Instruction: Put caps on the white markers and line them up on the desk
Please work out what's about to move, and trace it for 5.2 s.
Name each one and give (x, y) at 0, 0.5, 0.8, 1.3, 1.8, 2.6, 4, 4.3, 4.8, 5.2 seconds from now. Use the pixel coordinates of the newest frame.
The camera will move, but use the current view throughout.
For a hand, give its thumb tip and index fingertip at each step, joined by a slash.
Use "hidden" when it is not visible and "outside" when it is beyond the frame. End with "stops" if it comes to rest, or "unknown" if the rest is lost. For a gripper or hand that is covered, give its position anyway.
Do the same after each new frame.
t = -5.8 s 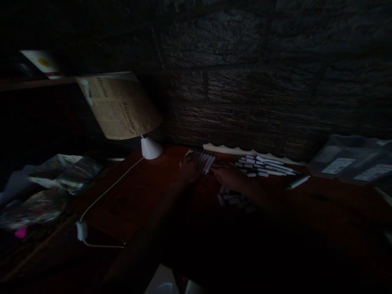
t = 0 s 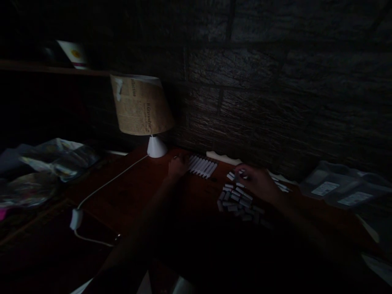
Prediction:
white marker: (241, 173) (217, 170) (216, 170) (213, 170) (211, 170) (214, 172) (210, 169) stops
left hand: (187, 157)/(186, 158) (189, 160)/(191, 160) (190, 161)/(192, 160) (191, 161)/(191, 159) (191, 162)/(191, 160) (191, 162)/(190, 159) (189, 161)/(187, 158) (220, 174)/(220, 165) (235, 208)/(242, 183) (246, 209)/(252, 189)
right hand: (238, 177)/(233, 173) (221, 170)/(215, 170) unknown

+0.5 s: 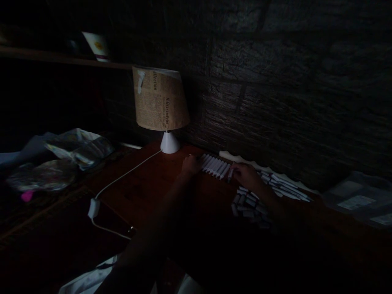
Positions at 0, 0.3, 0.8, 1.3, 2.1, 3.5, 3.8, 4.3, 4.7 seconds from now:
left hand: (202, 159)/(204, 159) (203, 160)/(204, 159) (204, 160)/(204, 158) (204, 161)/(204, 158) (204, 161)/(203, 158) (202, 160)/(200, 157) (236, 176)/(235, 167) (251, 214)/(259, 188) (263, 216)/(270, 195)

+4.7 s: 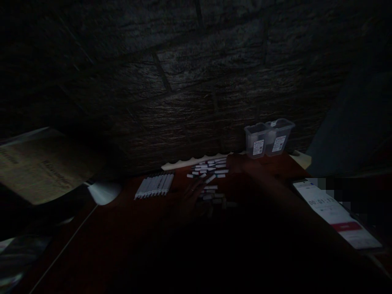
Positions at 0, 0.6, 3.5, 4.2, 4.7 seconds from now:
left hand: (208, 204)/(208, 183) (219, 213)/(219, 183) (171, 181)/(171, 183) (173, 184)/(171, 184) (174, 184)/(172, 185)
right hand: (228, 174)/(229, 173) (221, 163)/(218, 163) unknown

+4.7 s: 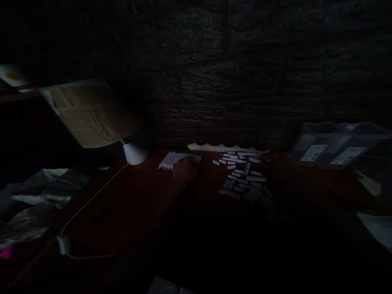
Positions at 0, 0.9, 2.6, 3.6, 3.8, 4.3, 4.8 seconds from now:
white marker: hidden hidden hidden (237, 158) (235, 160) (237, 161) (203, 163)
left hand: (197, 163)/(194, 164) (196, 162)/(194, 165) (205, 163)/(202, 160) (195, 160)/(194, 163) (197, 159)/(195, 163) (202, 163)/(198, 159) (200, 162)/(198, 163)

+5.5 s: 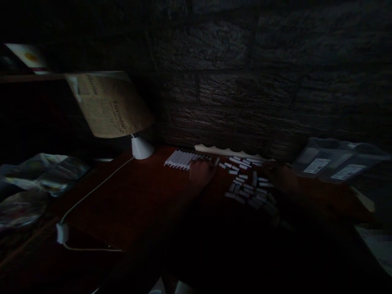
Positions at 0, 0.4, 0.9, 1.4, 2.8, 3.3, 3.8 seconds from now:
left hand: (216, 166)/(212, 168) (210, 168)/(208, 169) (210, 165)/(207, 162) (210, 165)/(207, 159) (208, 165)/(204, 156) (211, 166)/(209, 162) unknown

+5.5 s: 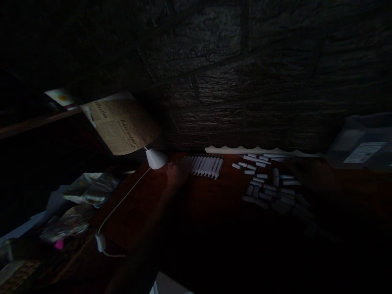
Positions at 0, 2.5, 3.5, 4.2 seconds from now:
left hand: (190, 162)/(185, 158) (209, 155)/(210, 156) (222, 166)/(221, 161) (220, 164)/(220, 158)
right hand: (287, 162)/(285, 163) (252, 160)/(255, 160) (287, 154)/(285, 155) (291, 162)/(286, 162)

